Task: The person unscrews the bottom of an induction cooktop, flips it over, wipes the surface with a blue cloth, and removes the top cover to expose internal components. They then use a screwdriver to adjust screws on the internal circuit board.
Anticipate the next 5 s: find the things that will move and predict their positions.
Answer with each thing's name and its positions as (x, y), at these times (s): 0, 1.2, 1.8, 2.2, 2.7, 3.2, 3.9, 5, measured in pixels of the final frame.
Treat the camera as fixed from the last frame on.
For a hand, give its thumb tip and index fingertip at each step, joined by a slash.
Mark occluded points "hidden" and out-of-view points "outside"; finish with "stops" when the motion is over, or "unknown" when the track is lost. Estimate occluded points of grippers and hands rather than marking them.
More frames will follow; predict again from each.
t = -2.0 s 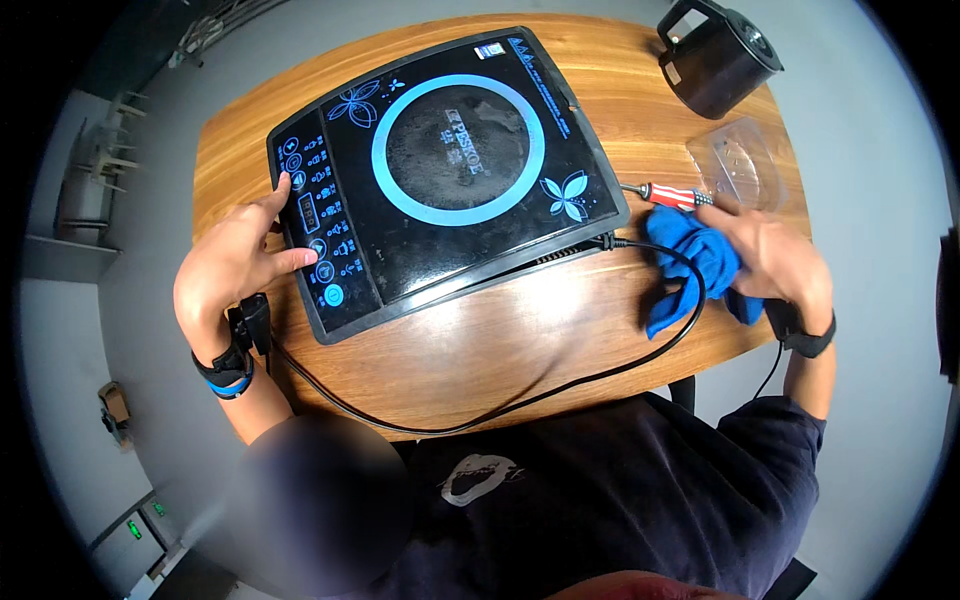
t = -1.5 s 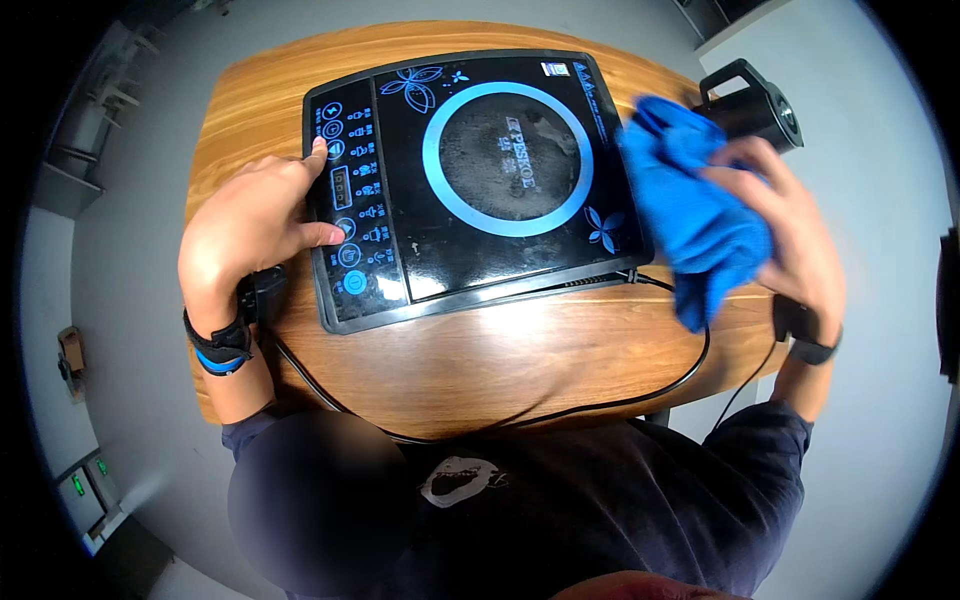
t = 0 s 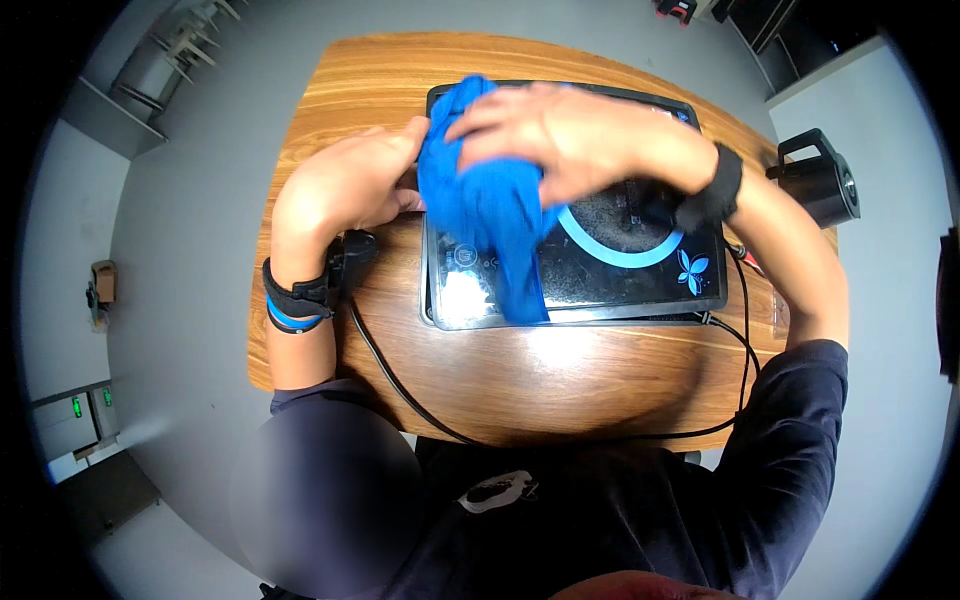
blue cloth: (483, 187) (679, 161) (484, 144) (504, 237) (668, 157) (673, 243) (570, 123) (679, 176)
left hand: (410, 201)/(417, 138) (416, 205)/(446, 106) (420, 209)/(425, 123) (410, 207)/(414, 95) (400, 216)/(429, 92) (401, 220)/(430, 96) (412, 214)/(429, 95) (399, 211)/(430, 95)
right hand: (536, 193)/(462, 165) (690, 169)/(672, 122) (493, 140)/(441, 97) (543, 300)/(464, 280) (676, 168)/(657, 115) (698, 298)/(651, 265) (573, 110)/(567, 91) (695, 196)/(699, 125)

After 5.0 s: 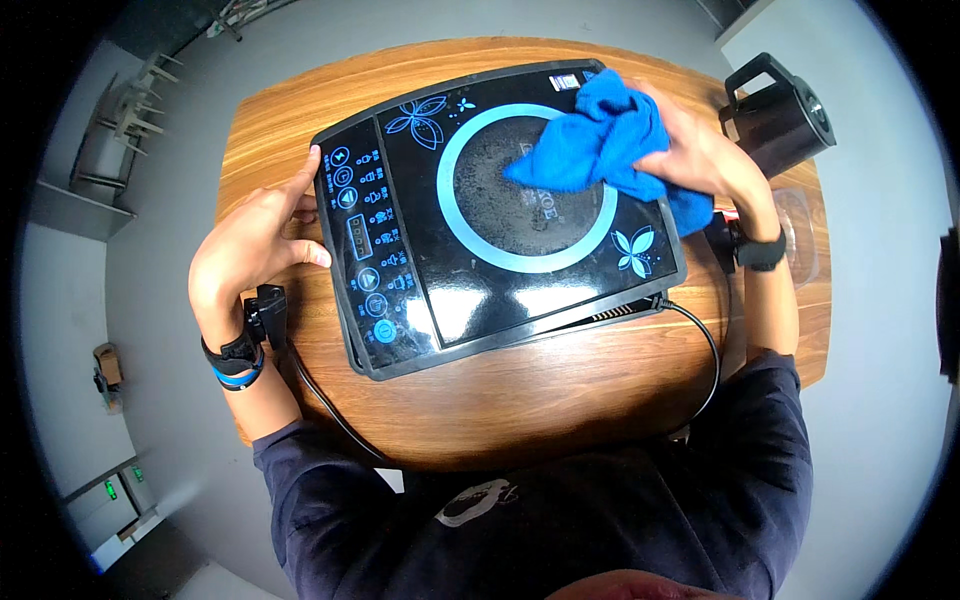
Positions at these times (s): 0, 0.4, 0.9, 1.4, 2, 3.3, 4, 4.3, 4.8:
blue cloth: (607, 145) (628, 242) (625, 192) (626, 268) (631, 258) (689, 236) (689, 235) (605, 250) (402, 283)
left hand: (320, 265)/(319, 141) (318, 266)/(318, 148) (321, 264)/(318, 144) (319, 264)/(322, 145) (324, 258)/(315, 145) (324, 246)/(320, 139) (322, 250)/(318, 138) (339, 241)/(326, 129) (325, 170)/(319, 161)
right hand: (631, 163)/(618, 82) (670, 264)/(649, 161) (654, 203)/(635, 120) (680, 299)/(656, 199) (683, 255)/(646, 194) (710, 284)/(691, 275) (698, 288)/(688, 281) (610, 325)/(596, 313) (425, 365)/(434, 362)

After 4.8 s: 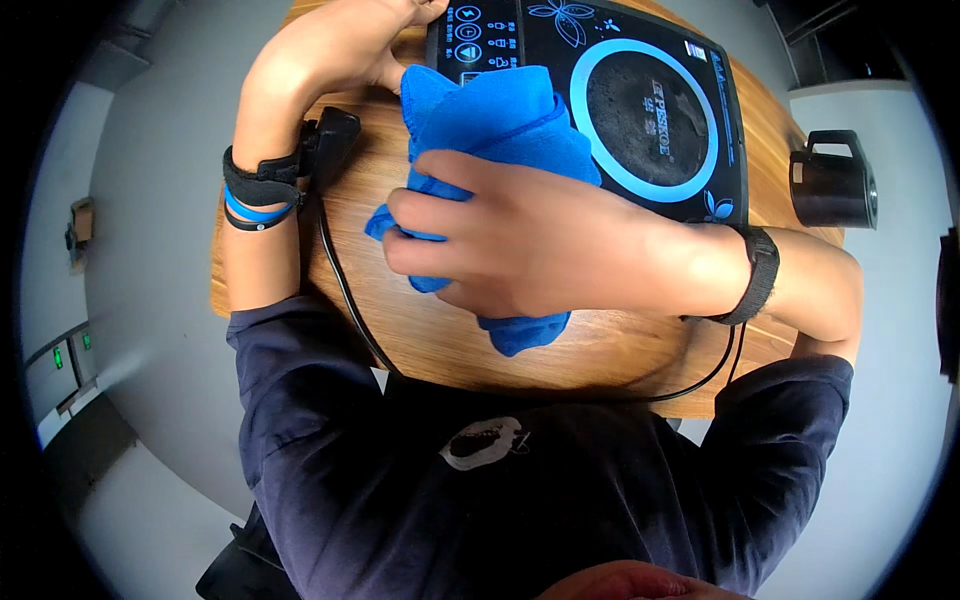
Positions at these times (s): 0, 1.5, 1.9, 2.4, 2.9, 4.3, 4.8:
blue cloth: (487, 165) (472, 35) (564, 61) (509, 54) (541, 134) (776, 187) (776, 187)
left hand: (448, 22)/(433, 16) (433, 139)/(452, 88) (429, 119)/(445, 80) (421, 94)/(412, 93) (420, 88)/(414, 84) (444, 74)/(431, 51) (420, 36)/(413, 34)
right hand: (481, 261)/(491, 260) (461, 11)/outside (594, 41)/(530, 14) (507, 22)/(442, 19) (553, 234)/(499, 223) (715, 145)/(720, 148) (714, 157)/(714, 153)

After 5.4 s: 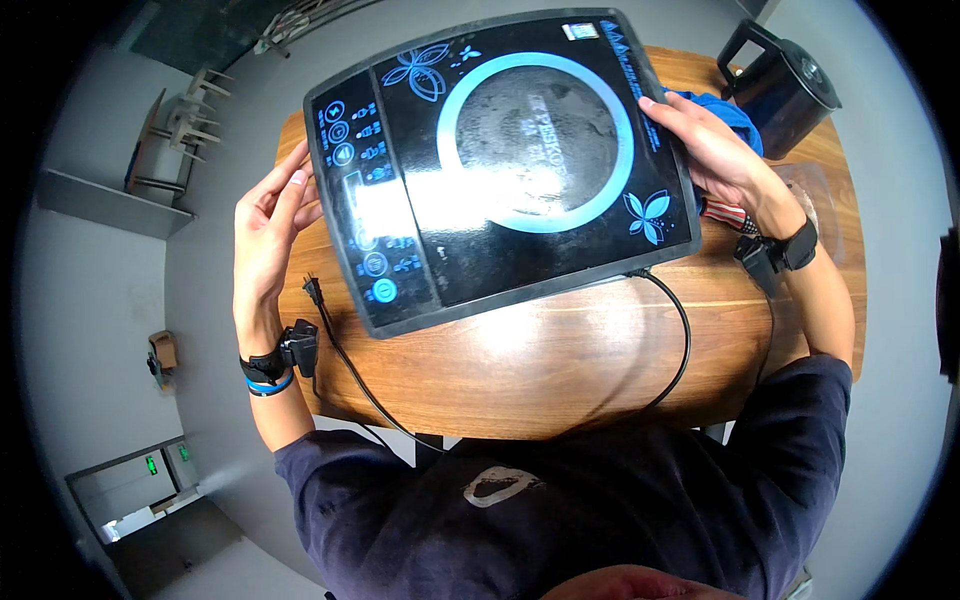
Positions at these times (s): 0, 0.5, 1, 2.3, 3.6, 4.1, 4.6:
black cooktop top cover with blue ring: (498, 162) (606, 134) (606, 120) (640, 113) (670, 46) (678, 56) (683, 69)
cooktop base with copper coil: hidden (396, 214) (432, 228) (410, 213) stops
blue cloth: (723, 120) (723, 120) (723, 120) (723, 120) (723, 120) (708, 165) (730, 182)
left hand: (299, 171)/(305, 143) (414, 223)/(418, 159) (422, 258)/(447, 203) (462, 166)/(515, 84) (474, 26)/(486, 3) (499, 35)/(493, 24) (488, 58)/(485, 44)
right hand: (641, 95)/(626, 109) (759, 106)/(736, 110) (771, 106)/(747, 108) (767, 124)/(744, 131) (750, 142)/(728, 113) (719, 235)/(702, 201) (753, 257)/(739, 224)

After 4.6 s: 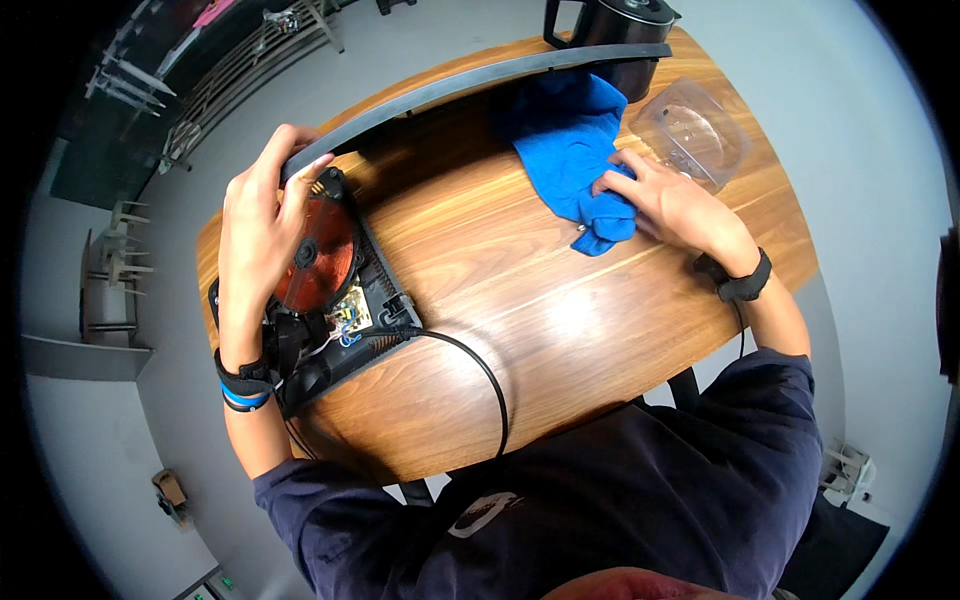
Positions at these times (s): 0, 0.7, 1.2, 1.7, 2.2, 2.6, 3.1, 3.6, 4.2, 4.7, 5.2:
black cooktop top cover with blue ring: (473, 90) (489, 116) (510, 125) (524, 82) (536, 83) (528, 106) (514, 170) (523, 186) (515, 196) (506, 199) (506, 199)
blue cloth: (578, 157) (642, 149) (693, 252) (693, 252) (693, 252) (693, 252) (693, 252) (693, 252) (693, 252) (693, 252) (683, 248)
left hand: (317, 161)/(313, 148) (317, 191)/(325, 167) (334, 198)/(336, 179) (322, 118)/(326, 99) (351, 95)/(338, 13) (348, 94)/(341, 31) (367, 144)/(365, 104) (408, 161)/(371, 139) (406, 160)/(384, 135) (384, 265)/(386, 224) (402, 272)/(392, 255)
right hand: (633, 212)/(604, 190) (725, 213)/(703, 172) (691, 102)/(674, 94) (708, 74)/(690, 74) (702, 56)/(691, 67) (674, 52)/(661, 41) (640, 103)/(634, 68) (632, 118)/(616, 88) (629, 120)/(607, 96) (744, 280)/(735, 188) (726, 274)/(713, 197)

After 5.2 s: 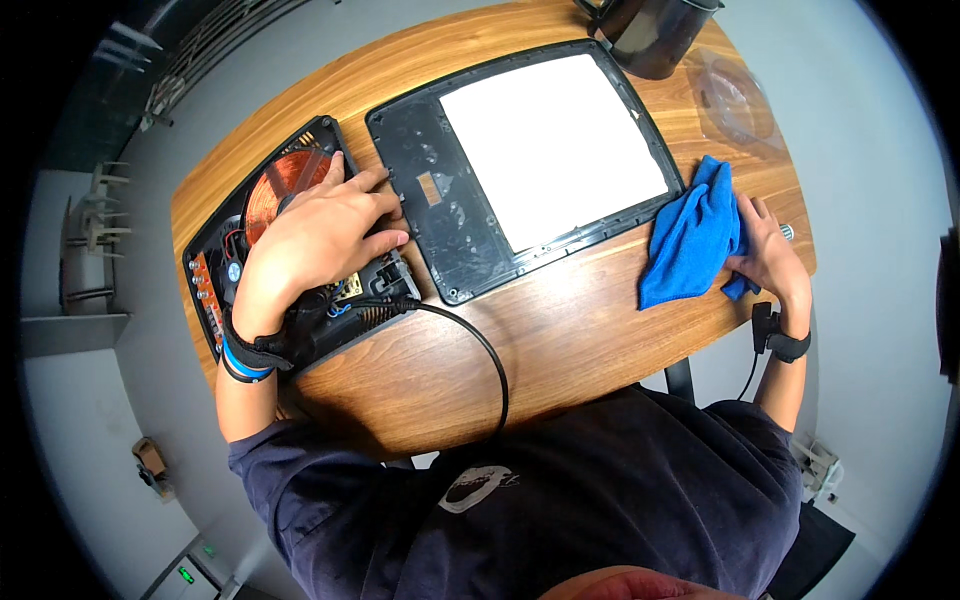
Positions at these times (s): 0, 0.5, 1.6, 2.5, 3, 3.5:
cooktop base with copper coil: (300, 247) (290, 261) (260, 292) (299, 267) stops
blue cloth: (694, 235) (686, 142) (580, 146) stops
small screw: hidden hidden (328, 145) (542, 103) (725, 93) hidden
left hand: (398, 236)/(387, 217) (393, 253)/(372, 232) (335, 311)/(356, 256) (374, 270)/(417, 238) (366, 277)/(420, 244) (372, 274)/(418, 250)
right hand: (733, 267)/(728, 188) (732, 135)/(736, 72) (347, 153)/(329, 139) (546, 104)/(543, 89) (726, 91)/(727, 88) (696, 31)/outside

